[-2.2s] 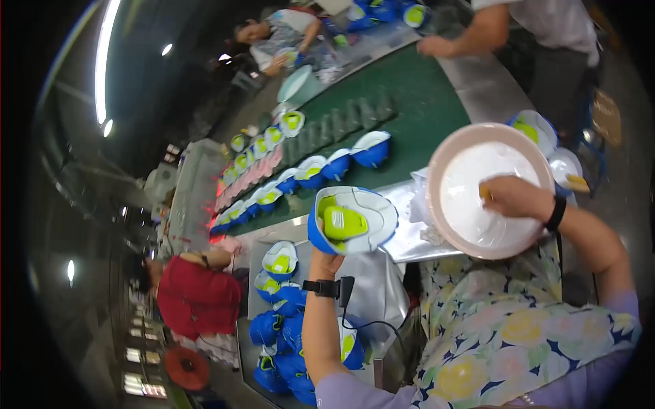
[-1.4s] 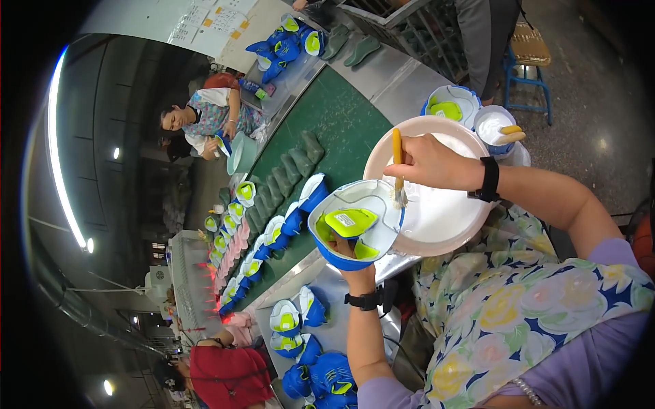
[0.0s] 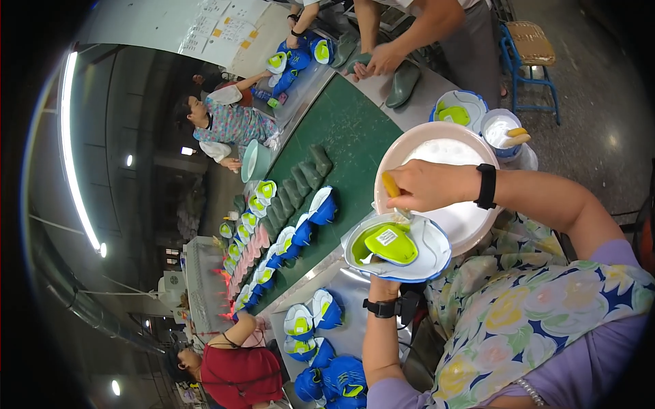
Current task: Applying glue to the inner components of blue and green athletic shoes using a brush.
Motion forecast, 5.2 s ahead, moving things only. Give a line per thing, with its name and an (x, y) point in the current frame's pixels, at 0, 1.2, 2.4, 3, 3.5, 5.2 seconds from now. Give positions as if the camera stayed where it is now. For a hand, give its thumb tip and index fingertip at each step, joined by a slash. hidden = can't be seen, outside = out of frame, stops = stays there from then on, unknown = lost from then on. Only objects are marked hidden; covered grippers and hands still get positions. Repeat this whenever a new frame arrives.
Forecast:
yellow-handled glue brush: (394, 194) (441, 183) (429, 207) (389, 173) (417, 176) (403, 180)
blue and green shoe upper: (397, 246) (324, 199) stops
blue and green shoe upper: (326, 308) (326, 308) (366, 291) (381, 245) (372, 221) hidden
left hand: (372, 248)/(390, 235) (337, 206)/(330, 201) (367, 307)/(359, 288) (355, 234)/(358, 220) (368, 229)/(347, 220) unknown
right hand: (393, 205)/(397, 193) (438, 184)/(442, 180) (431, 215)/(432, 205) (392, 180)/(391, 170) (408, 179)/(418, 173) (405, 187)/(405, 179)

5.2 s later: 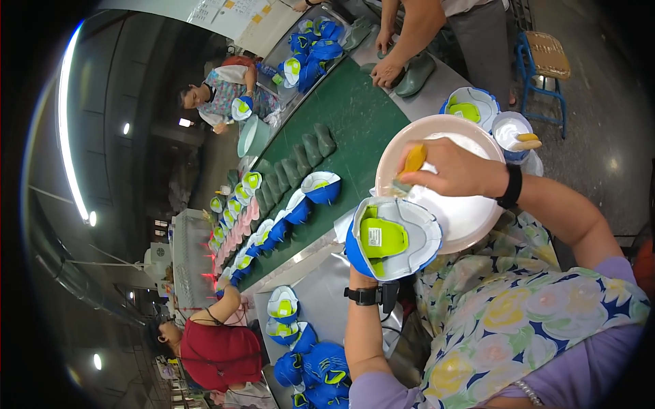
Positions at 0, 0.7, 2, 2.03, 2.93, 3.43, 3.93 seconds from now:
yellow-handled glue brush: (407, 172) (412, 165) (457, 183) (457, 182) (460, 182) (427, 187) (443, 176)
blue and green shoe upper: hidden (363, 224) (323, 183) stops
blue and green shoe upper: (283, 304) (283, 304) (283, 304) (283, 304) (283, 301) (351, 287) (326, 274)
right hand: (409, 180)/(409, 171) (409, 171)/(418, 164) (456, 180)/(459, 175) (455, 180)/(459, 175) (457, 178)/(462, 174) (424, 192)/(428, 187) (444, 185)/(443, 176)

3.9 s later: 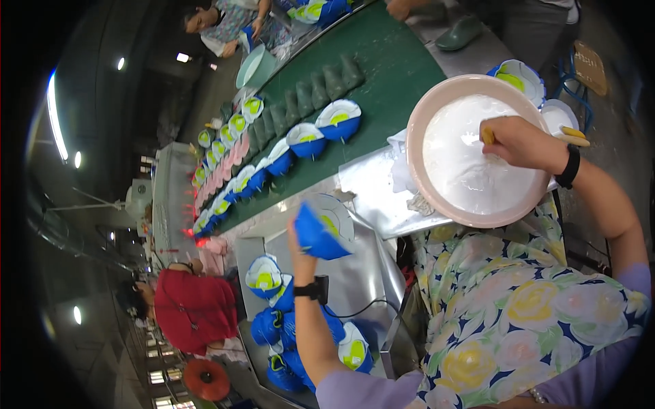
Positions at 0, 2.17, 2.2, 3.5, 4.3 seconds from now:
yellow-handled glue brush: (488, 141) (455, 139) (455, 134) (507, 154) (476, 143)
blue and green shoe upper: (324, 227) (415, 199) (415, 197) (346, 109) (346, 109)
left hand: (316, 231)/(310, 215) (402, 188)/(421, 180) (399, 188)/(418, 180) (350, 139)/(336, 138) (320, 334)/(322, 321)
right hand: (487, 152)/(488, 141) (452, 161)/(453, 148) (453, 153)/(455, 142) (512, 157)/(509, 149) (474, 145)/(477, 146)

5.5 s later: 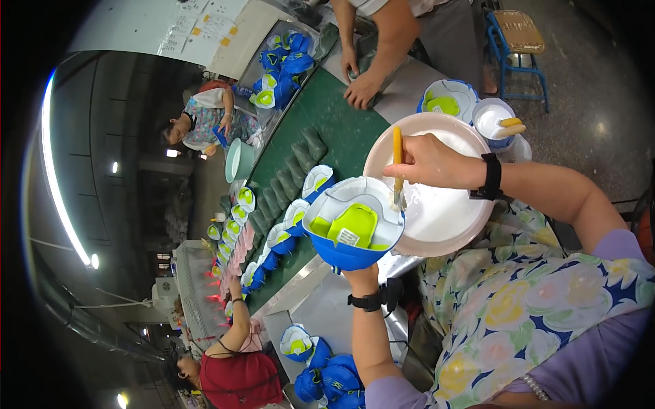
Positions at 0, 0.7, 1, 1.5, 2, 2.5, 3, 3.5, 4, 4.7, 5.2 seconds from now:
yellow-handled glue brush: (397, 169) (398, 182) (382, 231) (405, 192) (394, 191) (415, 165) (450, 176) (444, 189) (444, 197) (447, 204) (440, 199)
blue and green shoe upper: (355, 223) (377, 244) (401, 251) (393, 255) (380, 249) (331, 220) (311, 198) stops
stack of blue shoe uppers: hidden hidden hidden hidden hidden hidden (331, 401) (353, 407) (329, 370) (337, 359) (337, 359)
blue and green shoe upper: hidden hidden hidden hidden hidden hidden (301, 406) outside outside stops
left hand: (371, 239)/(349, 229) (351, 235)/(360, 222) (377, 243)/(389, 229) (355, 247)/(363, 231) (350, 238)/(356, 224) (329, 230)/(326, 224) (329, 212)/(322, 213) outside (327, 376)/(336, 367) (371, 286)/(368, 288) outside
right hand: (390, 173)/(401, 166) (401, 194)/(396, 180) (384, 242)/(378, 231) (399, 197)/(406, 189) (396, 209)/(393, 196) (409, 163)/(416, 161) (446, 168)/(449, 167) (439, 176)/(446, 176) (438, 191)/(441, 186) (443, 202)/(446, 196) (432, 193)/(435, 190)

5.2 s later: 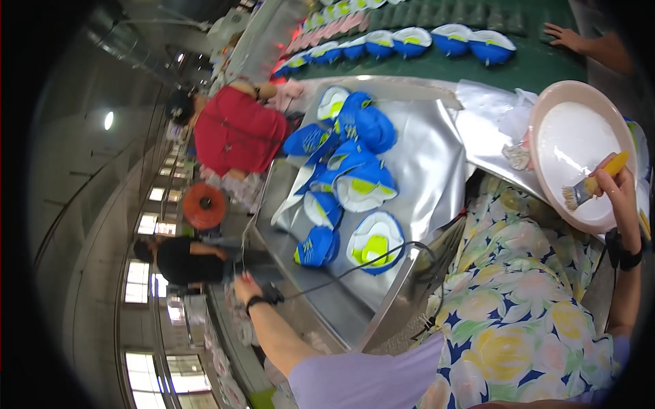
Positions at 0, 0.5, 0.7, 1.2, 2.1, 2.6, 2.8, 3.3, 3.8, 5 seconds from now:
yellow-handled glue brush: (596, 182) (586, 167) (593, 180) (597, 179) (610, 147) (619, 119) (612, 123) (610, 135) (605, 139) (609, 116)
blue and green shoe upper: (376, 242) (376, 242) (376, 242) (403, 168) (469, 106) (559, 102) (572, 106) (561, 94) (543, 169) (554, 144)
left hand: (237, 274)/(240, 275) (274, 327)/(270, 327) (329, 252)/(322, 247) (413, 141)/(410, 132) (439, 92)/(447, 84) (529, 88)/(522, 67) (537, 111)/(522, 66) (524, 88)/(512, 61) (520, 127)/(540, 137) (524, 102)/(540, 98)
right hand: (599, 172)/(598, 173) (589, 158)/(588, 155) (598, 169)/(596, 166) (598, 177)/(596, 175) (603, 154)/(609, 149) (615, 121)/(618, 128) (610, 118)/(612, 121) (611, 130)/(604, 132) (599, 148)/(602, 135) (603, 120)/(609, 121)

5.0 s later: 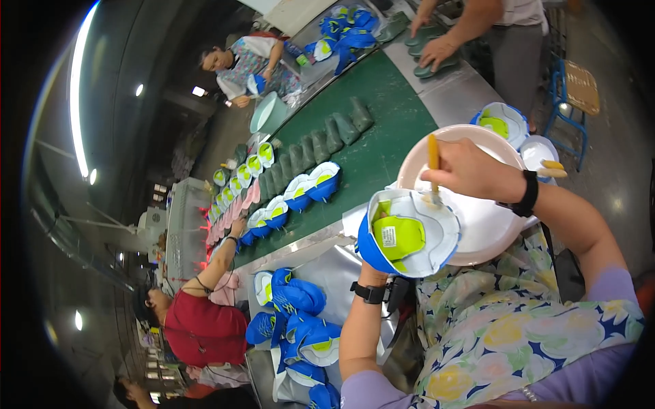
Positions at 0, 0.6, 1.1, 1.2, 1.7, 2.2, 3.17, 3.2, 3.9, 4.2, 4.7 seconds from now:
yellow-handled glue brush: (434, 166) (487, 179) (477, 194) (469, 198) (438, 225) (460, 182) (448, 225) (448, 222) (451, 197) (434, 172) (445, 174)
blue and green shoe upper: (408, 232) (336, 174) stops
blue and green shoe upper: (294, 294) (294, 294) (304, 295) (322, 285) (361, 270) (301, 244) (288, 292) (286, 289) (344, 260) (412, 235) (413, 203)
blue and green shoe upper: (313, 299) (313, 299) (324, 292) (345, 287) (370, 292) (312, 226) (313, 293) (308, 292) (322, 287) (330, 284) (348, 278)
left hand: (372, 221)/(384, 202) (338, 189)/(322, 186) (297, 304)/(293, 302) (305, 292)/(306, 289) (345, 254)/(343, 259) (291, 254)/(286, 238) (269, 284)/(268, 274) (268, 283)/(267, 274) (311, 249)/(321, 237) (378, 218)/(387, 207) (377, 215)/(363, 195)
right hand: (429, 177)/(438, 167) (487, 176)/(489, 173) (476, 190)/(478, 185) (467, 196)/(473, 191) (440, 235)/(443, 224) (463, 196)/(462, 185) (451, 233)/(452, 223) (451, 233)/(452, 223) (454, 211)/(455, 199) (436, 181)/(438, 172) (440, 180)/(449, 174)

